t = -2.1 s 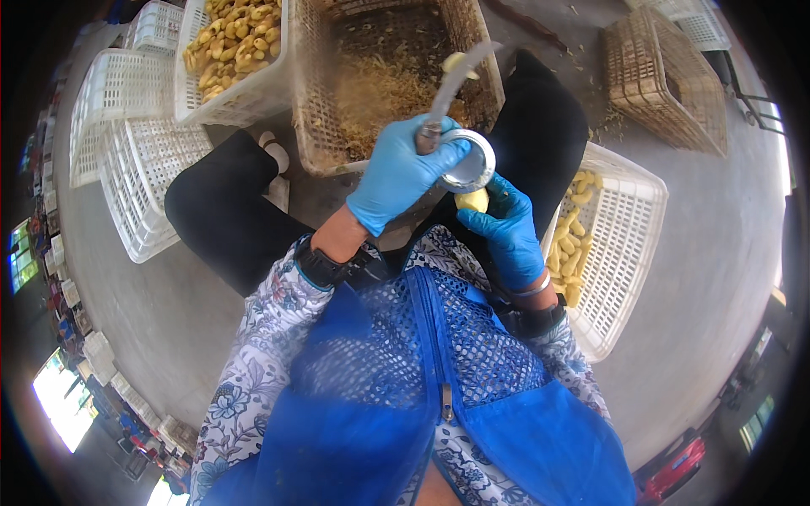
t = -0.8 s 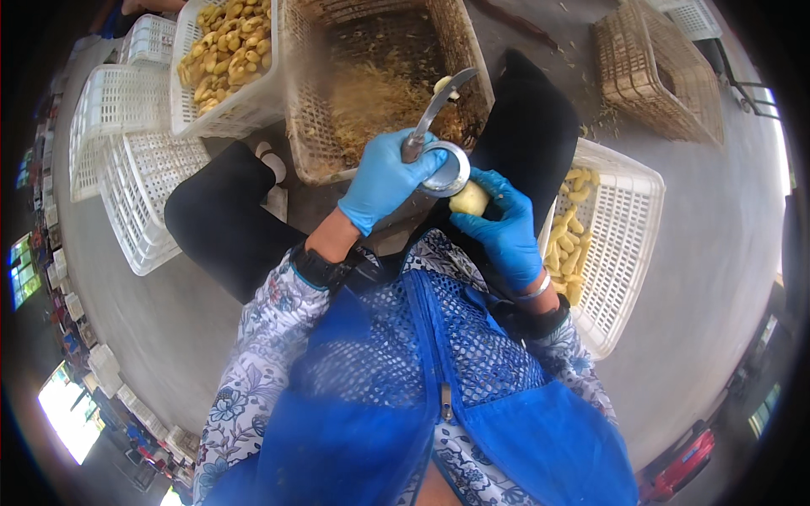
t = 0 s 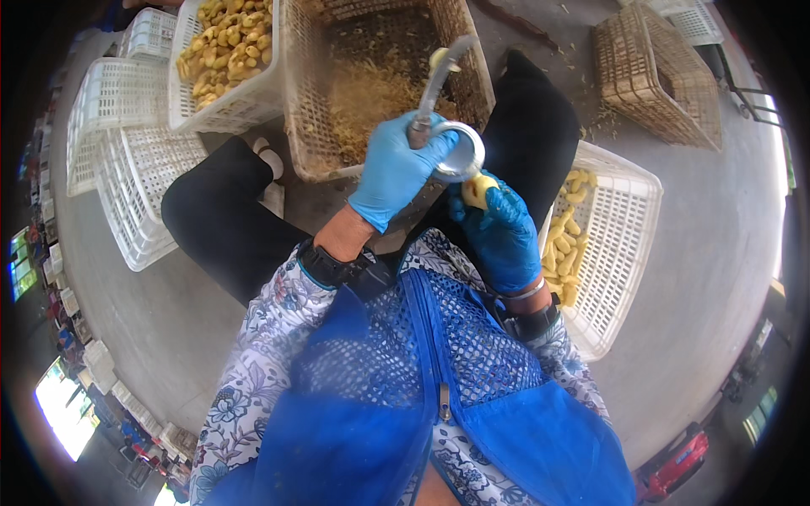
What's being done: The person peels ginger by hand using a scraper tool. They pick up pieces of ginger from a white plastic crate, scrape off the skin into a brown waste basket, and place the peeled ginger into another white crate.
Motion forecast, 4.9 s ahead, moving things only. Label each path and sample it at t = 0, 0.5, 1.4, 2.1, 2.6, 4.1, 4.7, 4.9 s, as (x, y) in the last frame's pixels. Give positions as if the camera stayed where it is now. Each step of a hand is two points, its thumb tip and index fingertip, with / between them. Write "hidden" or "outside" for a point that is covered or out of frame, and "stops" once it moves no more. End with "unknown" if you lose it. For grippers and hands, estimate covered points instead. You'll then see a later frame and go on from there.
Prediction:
curved knife: (433, 89) (439, 90) (416, 86) (415, 114) (450, 124) (454, 132) (421, 120) (430, 130)
round metal scraper: (454, 152) (456, 145) (427, 139) (446, 169) (441, 167) (437, 172) (421, 173) (438, 183)
piece of yellow ginger: (480, 191) (476, 191) (464, 209) (475, 182) (462, 190) (461, 187) (460, 188) (467, 187)
left hand: (455, 136)/(454, 129) (456, 134)/(450, 123) (433, 127)/(427, 128) (446, 157)/(441, 159) (442, 158)/(431, 140) (438, 162)/(429, 147) (420, 164)/(412, 155) (441, 172)/(434, 163)
right hand: (502, 192)/(470, 173) (495, 193)/(466, 177) (486, 197)/(449, 194) (495, 184)/(466, 161) (467, 189)/(454, 169) (469, 190)/(453, 170) (481, 180)/(451, 169) (486, 176)/(451, 170)

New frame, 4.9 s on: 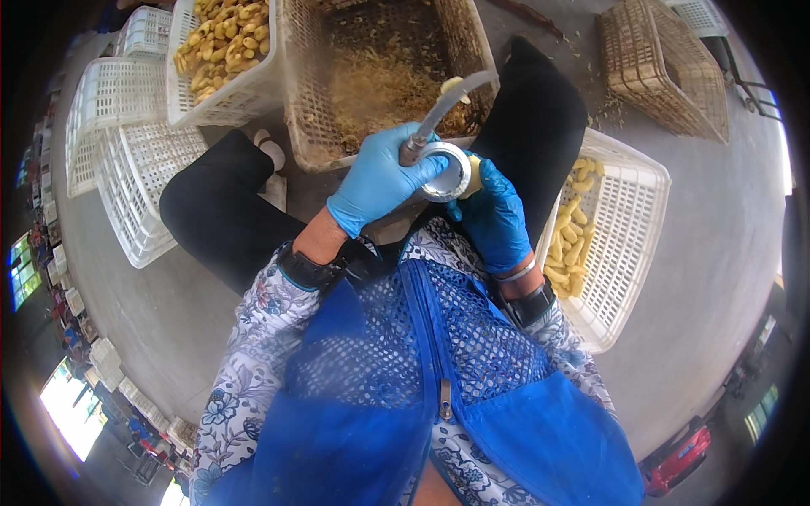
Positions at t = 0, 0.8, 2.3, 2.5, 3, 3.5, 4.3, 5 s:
curved knife: (433, 118) (380, 87) (399, 83) (396, 88) (454, 164) (467, 174) (385, 81) (401, 93)
round metal scraper: (442, 172) (413, 145) (435, 134) (426, 140) (430, 157) (437, 147) (420, 141) (422, 149)
piece of yellow ginger: (472, 176) (472, 177) (476, 186) (476, 183) (476, 175) (479, 170) (485, 176) (494, 179)
left hand: (445, 161)/(437, 151) (410, 137)/(403, 133) (432, 130)/(423, 113) (428, 137)/(418, 120) (427, 162)/(417, 149) (419, 155)/(421, 138) (418, 129)/(413, 120) (419, 137)/(409, 130)
right hand: (492, 164)/(455, 158) (498, 160)/(453, 160) (496, 158)/(453, 180) (497, 163)/(461, 174) (509, 158)/(470, 154) (508, 160)/(473, 156) (473, 193)/(473, 155) (481, 190)/(493, 153)

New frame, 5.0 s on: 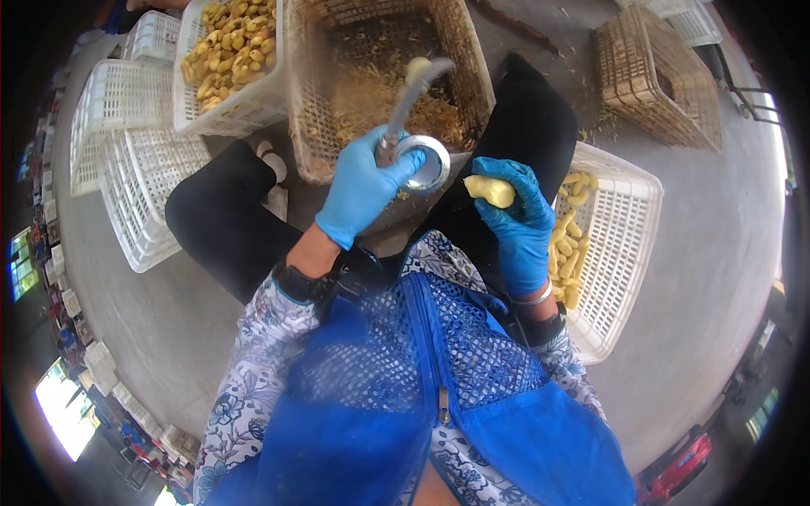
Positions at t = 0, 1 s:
piece of yellow ginger: (490, 191) (507, 178)
right hand: (478, 201)/(488, 166) (514, 193)/(495, 166)

